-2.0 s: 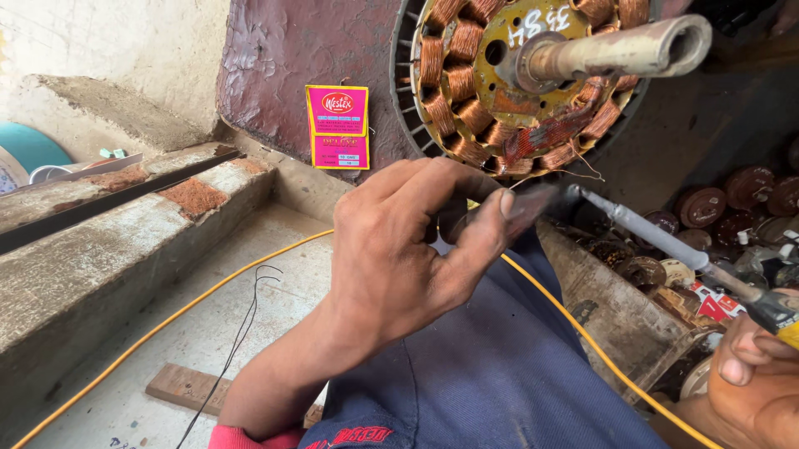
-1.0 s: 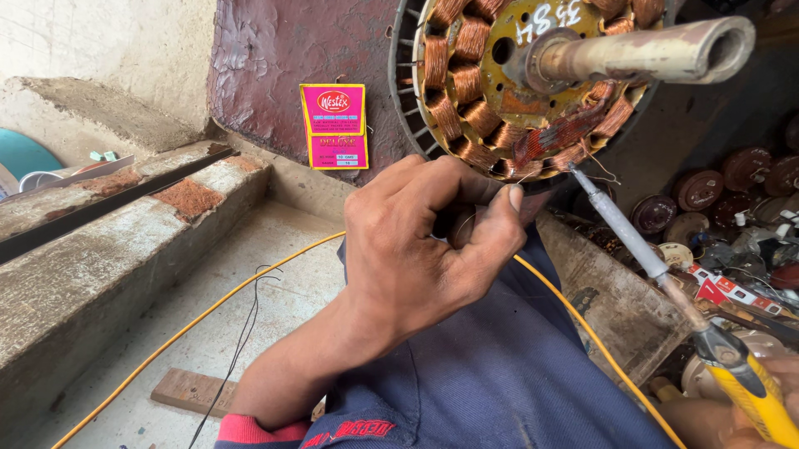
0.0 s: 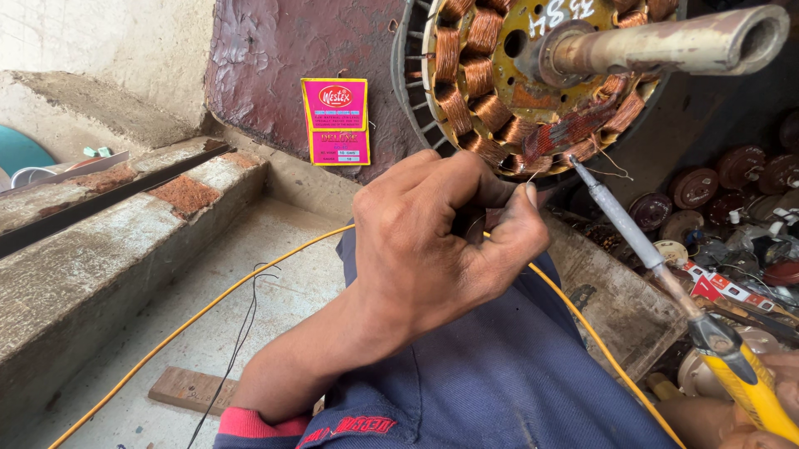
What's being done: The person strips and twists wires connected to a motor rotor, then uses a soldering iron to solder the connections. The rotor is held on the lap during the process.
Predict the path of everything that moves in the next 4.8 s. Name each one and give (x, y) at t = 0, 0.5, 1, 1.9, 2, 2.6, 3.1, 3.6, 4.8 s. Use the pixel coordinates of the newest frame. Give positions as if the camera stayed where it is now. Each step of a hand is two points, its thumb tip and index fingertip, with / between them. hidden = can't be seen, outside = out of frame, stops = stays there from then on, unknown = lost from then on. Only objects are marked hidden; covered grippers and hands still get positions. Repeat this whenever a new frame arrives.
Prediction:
yellow-handled soldering iron: (690, 308) (681, 310) (682, 311) (688, 314) (688, 314) (690, 317) (693, 325) (682, 320) (682, 294)
thin copper lead wire: (528, 181) (528, 182) (528, 179) (526, 183) (526, 183) (525, 183) (515, 192) (512, 193) (519, 198)
left hand: (527, 196)/(480, 212) (527, 197)/(480, 211) (526, 192)/(477, 210) (522, 194)/(475, 213) (521, 193)/(474, 212) (525, 196)/(476, 215) (522, 204)/(497, 196) (515, 200)/(492, 193) (531, 208)/(509, 201)
right hand: (764, 360)/(743, 361) (758, 361)/(740, 362) (755, 360)/(740, 360) (745, 362)/(737, 361) (744, 362)/(736, 362) (734, 361)/(730, 360) (726, 359)/(724, 357) (723, 352)/(724, 350) (688, 321)/(693, 320)

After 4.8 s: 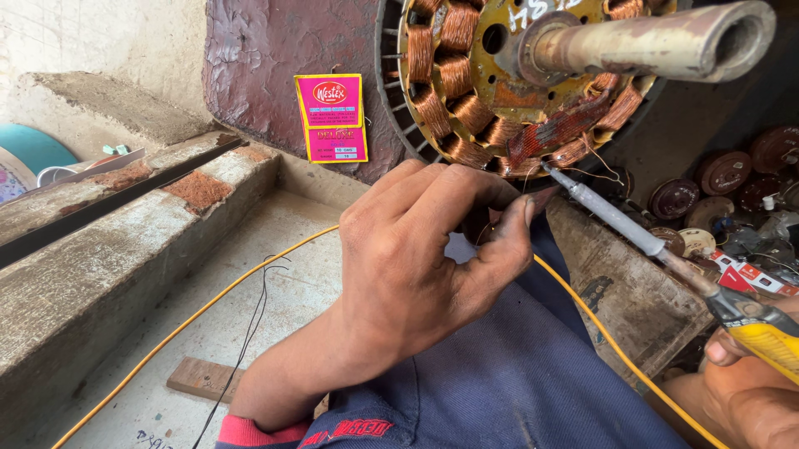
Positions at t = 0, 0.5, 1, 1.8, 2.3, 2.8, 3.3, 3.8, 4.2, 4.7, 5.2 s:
yellow-handled soldering iron: (704, 287) (696, 289) (683, 294) (689, 297) (679, 290) (690, 288) (722, 315) (522, 179) (498, 126) (506, 136) (506, 133)
left hand: (525, 208)/(500, 201) (534, 212)/(508, 196) (513, 198)/(495, 187) (513, 199)/(487, 198) (514, 197)/(488, 195) (515, 195)/(489, 192) (506, 200)/(464, 166) (340, 132)/(322, 101) (383, 91)/(338, 72) stops
right hand: (711, 316)/(716, 314) (775, 358)/(741, 356) (786, 389)/(778, 330) (788, 390)/(732, 357) (780, 381)/(729, 362) (773, 367)/(733, 351) (780, 353)/(760, 327) (583, 183)/(566, 182) (611, 121)/(567, 134) (587, 129)/(560, 130) (590, 119)/(556, 121)

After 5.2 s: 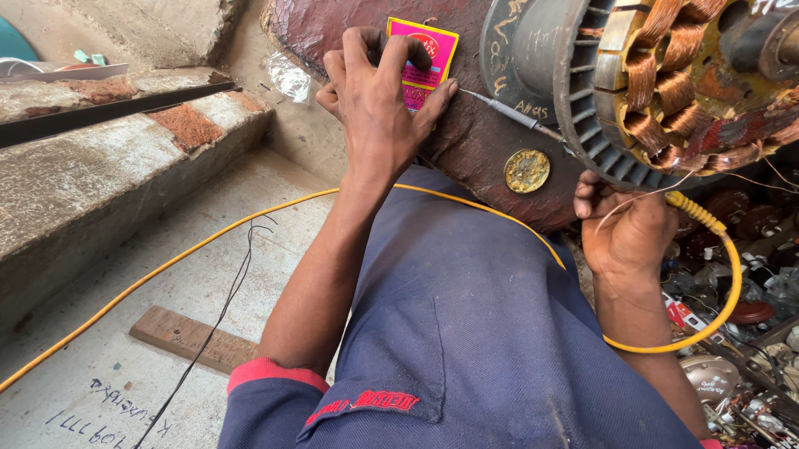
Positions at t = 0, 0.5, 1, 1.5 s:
yellow-handled soldering iron: (561, 138) (558, 138) (622, 196) (732, 311)
left hand: (470, 65)/(431, 28) (471, 66)/(431, 26) (424, 40)/(416, 21) (568, 209)/(611, 151)
right hand: (652, 143)/(612, 138) (657, 139)/(607, 140) (658, 183)/(634, 198) (785, 327)/(743, 340)

